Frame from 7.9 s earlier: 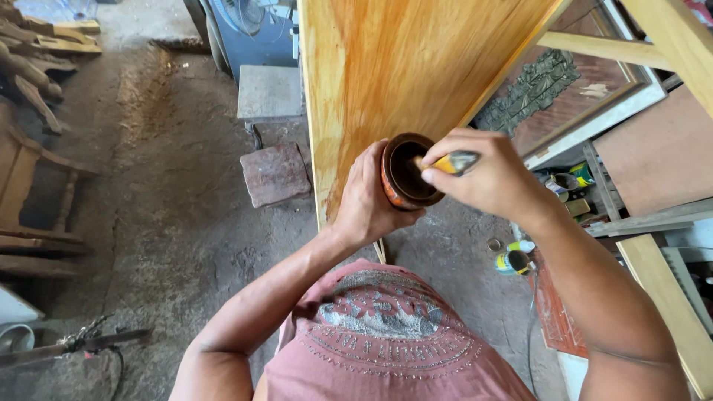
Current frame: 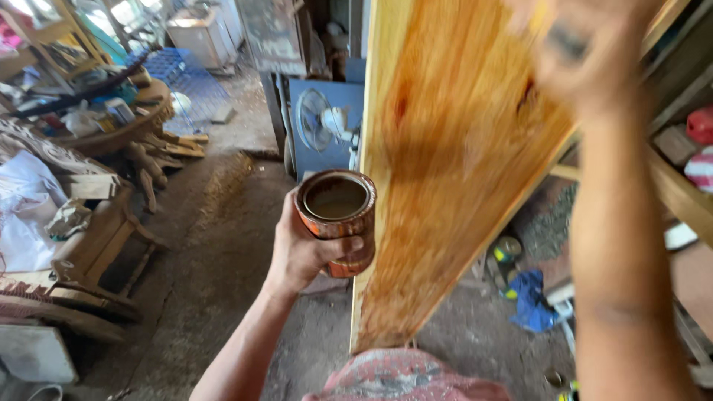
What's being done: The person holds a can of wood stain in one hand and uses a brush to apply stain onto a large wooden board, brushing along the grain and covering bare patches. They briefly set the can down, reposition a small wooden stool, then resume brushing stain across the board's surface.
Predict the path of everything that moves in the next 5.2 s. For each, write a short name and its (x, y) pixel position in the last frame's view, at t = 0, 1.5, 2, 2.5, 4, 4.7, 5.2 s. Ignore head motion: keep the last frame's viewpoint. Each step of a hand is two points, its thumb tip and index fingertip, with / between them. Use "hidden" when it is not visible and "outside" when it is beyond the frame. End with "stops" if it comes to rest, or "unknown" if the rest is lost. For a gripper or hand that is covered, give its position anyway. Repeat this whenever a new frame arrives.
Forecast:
orange can of wood stain: (339, 219) (362, 239) (360, 241) (371, 245) (333, 291) (326, 299) (296, 315)
yellow-handled paintbrush: (551, 28) hidden (510, 229) (591, 195) (487, 285) (459, 313) (391, 326)
left hand: (360, 243)/(324, 186) (382, 273)/(354, 206) (381, 279)/(344, 213) (391, 282)/(356, 216) (353, 320)/(312, 280) (331, 323)/(309, 287) (302, 335)/(290, 298)

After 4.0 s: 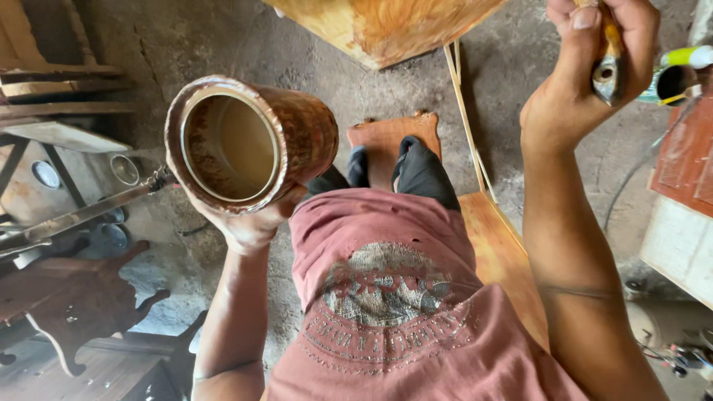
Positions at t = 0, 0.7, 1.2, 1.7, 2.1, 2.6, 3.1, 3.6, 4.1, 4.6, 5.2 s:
orange can of wood stain: (251, 143) (297, 104) (251, 121) (223, 117) (242, 93) (243, 14) outside outside outside (254, 101) (251, 58)
yellow-handled paintbrush: (604, 45) (484, 93) (386, 85) (482, 73) (466, 53) (470, 50) (372, 117) (316, 162) (300, 175) (278, 235) (301, 208)
left hand: (300, 195)/(205, 125) (304, 118)/(251, 67) (277, 127)/(239, 77) (254, 118)/(209, 69) (266, 101)/(232, 41) (262, 40)/outside outside outside (233, 17)/outside (261, 107)/(270, 55) (264, 85)/(266, 31)
right hand: (590, 13)/(599, 2) (514, 63)/(514, 61) (423, 54)/(421, 62) (511, 29)/(524, 23) (511, 23)/(506, 25) (511, 35)/(515, 31) (392, 123)/(397, 125) (323, 168)/(327, 171) (310, 179)/(312, 184) (283, 235)/(286, 238) (303, 215)/(309, 215)

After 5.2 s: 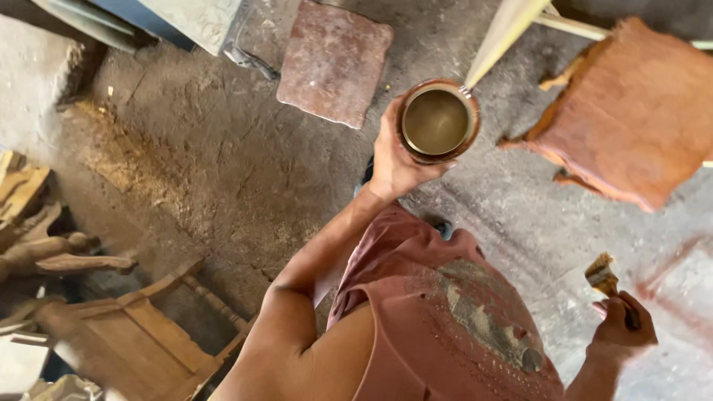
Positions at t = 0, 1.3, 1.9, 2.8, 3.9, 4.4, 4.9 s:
orange can of wood stain: (438, 120) (326, 71) (329, 79) (315, 24) (319, 7) stops
yellow-handled paintbrush: (610, 287) (315, 53) (326, 71) (309, 8) outside outside hidden
worn dark brown stool: (334, 63) (334, 63) (342, 62) (332, 14) stops
orange carved wooden stool: (629, 114) (629, 114) (629, 114) (629, 114) (629, 114) (629, 114) (638, 140)
left hand: (451, 161)/(406, 93) (341, 80)/(304, 53) (296, 51)/(291, 60) outside (366, 135)/(354, 126) (429, 151)/(422, 150) (605, 90)/(577, 97)
right hand: (612, 298)/(619, 289) (337, 92)/(319, 76) (375, 48)/(391, 56) (359, 0)/(376, 13) (427, 171)/(436, 167) (538, 199)/(543, 201) (676, 182)/(689, 189)

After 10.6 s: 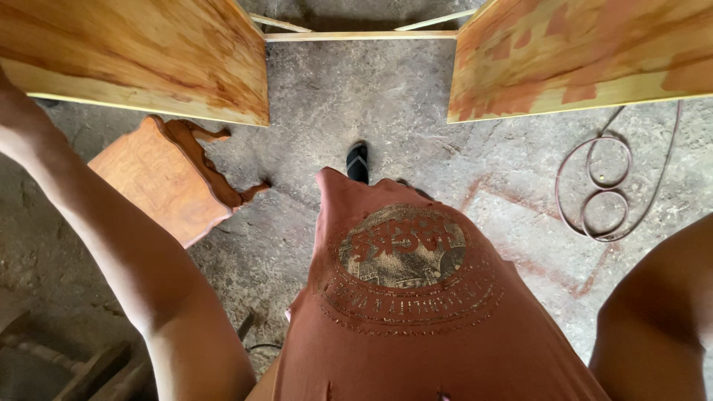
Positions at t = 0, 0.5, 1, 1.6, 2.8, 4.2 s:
orange carved wooden stool: (162, 184) (162, 184) (162, 184) (162, 184) (161, 189) (205, 195)
large braced wooden board frame: hidden (171, 57) (156, 57) (102, 41) stops

